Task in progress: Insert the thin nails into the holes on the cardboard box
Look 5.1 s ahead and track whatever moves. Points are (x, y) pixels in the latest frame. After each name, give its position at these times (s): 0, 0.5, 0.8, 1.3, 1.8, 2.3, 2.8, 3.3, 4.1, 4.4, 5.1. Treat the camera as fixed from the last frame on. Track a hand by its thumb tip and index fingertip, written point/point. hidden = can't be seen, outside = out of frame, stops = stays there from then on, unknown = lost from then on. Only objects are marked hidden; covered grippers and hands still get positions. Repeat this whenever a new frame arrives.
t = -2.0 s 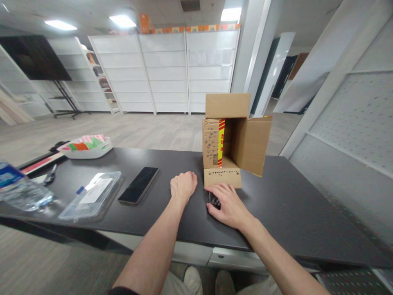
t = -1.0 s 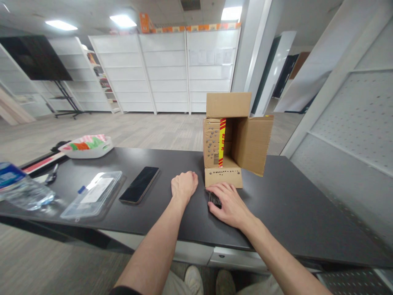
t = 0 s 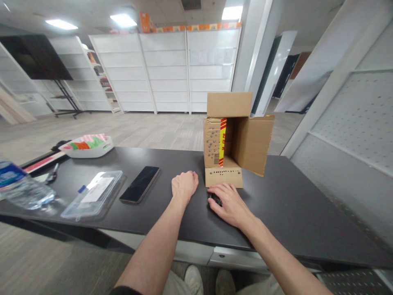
thin metal nail: hidden (211, 197) (213, 189) (221, 176) (218, 170) (217, 171) (215, 170) stops
right hand: (211, 200)/(207, 193) (213, 193)/(208, 192) (215, 189)/(210, 190) (225, 175)/(221, 175) (223, 167)/(219, 168) (222, 169)/(218, 168) (219, 170)/(216, 169) (217, 172)/(214, 171) (212, 190)/(210, 192) (214, 199)/(209, 197) (214, 200)/(208, 197)

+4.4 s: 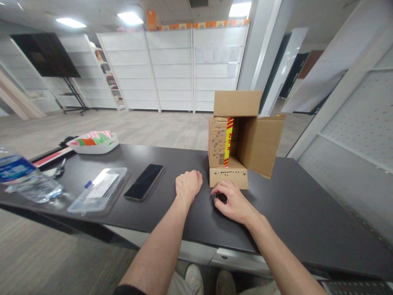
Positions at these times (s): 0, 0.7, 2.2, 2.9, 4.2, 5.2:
thin metal nail: (215, 198) (214, 198) (221, 182) (225, 174) (222, 175) (222, 171)
right hand: (218, 199)/(213, 198) (218, 200)/(212, 198) (224, 181)/(225, 182) (229, 176)/(231, 176) (225, 176)/(225, 176) (224, 175)/(221, 175)

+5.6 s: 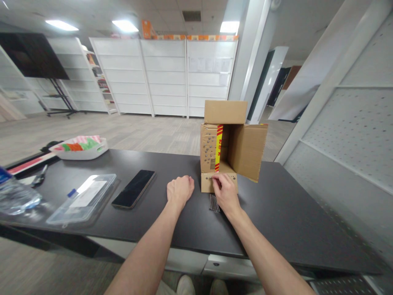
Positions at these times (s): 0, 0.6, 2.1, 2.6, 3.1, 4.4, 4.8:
right hand: (215, 180)/(211, 179) (217, 181)/(213, 174) (214, 187)/(211, 186) (212, 205)/(209, 197) (212, 209)/(207, 199) stops

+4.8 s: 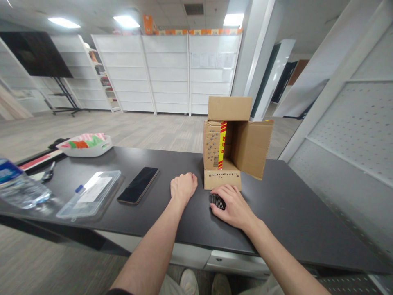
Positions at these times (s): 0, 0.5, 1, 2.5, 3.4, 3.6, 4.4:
right hand: (213, 205)/(212, 196) (213, 204)/(212, 197) (213, 200)/(212, 197) (218, 189)/(215, 193) stops

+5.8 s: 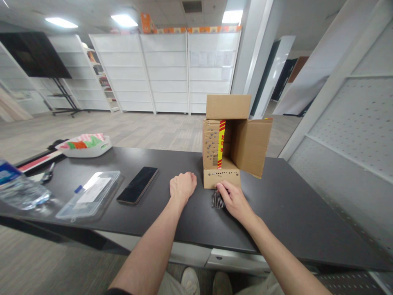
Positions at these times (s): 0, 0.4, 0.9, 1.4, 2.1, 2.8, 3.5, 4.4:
thin metal nail: (216, 189) (216, 189) (218, 185) (219, 178) (219, 172) stops
right hand: (219, 185)/(217, 193) (220, 185)/(217, 192) (222, 183)/(217, 187) (224, 177)/(218, 180) (225, 171)/(219, 170) (220, 175)/(216, 175) (220, 177)/(218, 176) (221, 183)/(216, 183)

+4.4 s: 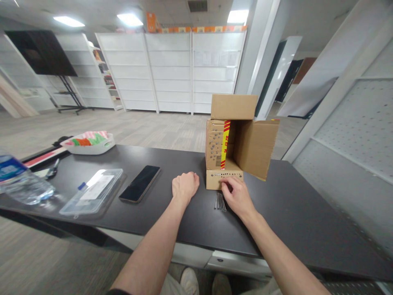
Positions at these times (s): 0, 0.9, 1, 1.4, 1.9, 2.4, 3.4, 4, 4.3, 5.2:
thin metal nail: (216, 202) hidden hidden hidden hidden (214, 202) (225, 181) (226, 176) (227, 175) (224, 175)
right hand: (224, 185)/(219, 184) (221, 201)/(217, 200) (221, 201)/(216, 200) (221, 201)/(216, 201) (221, 202)/(216, 203) (221, 200)/(216, 202) (227, 180)/(230, 178) (230, 177)/(232, 176) (231, 175)/(232, 175) (227, 177)/(226, 178)

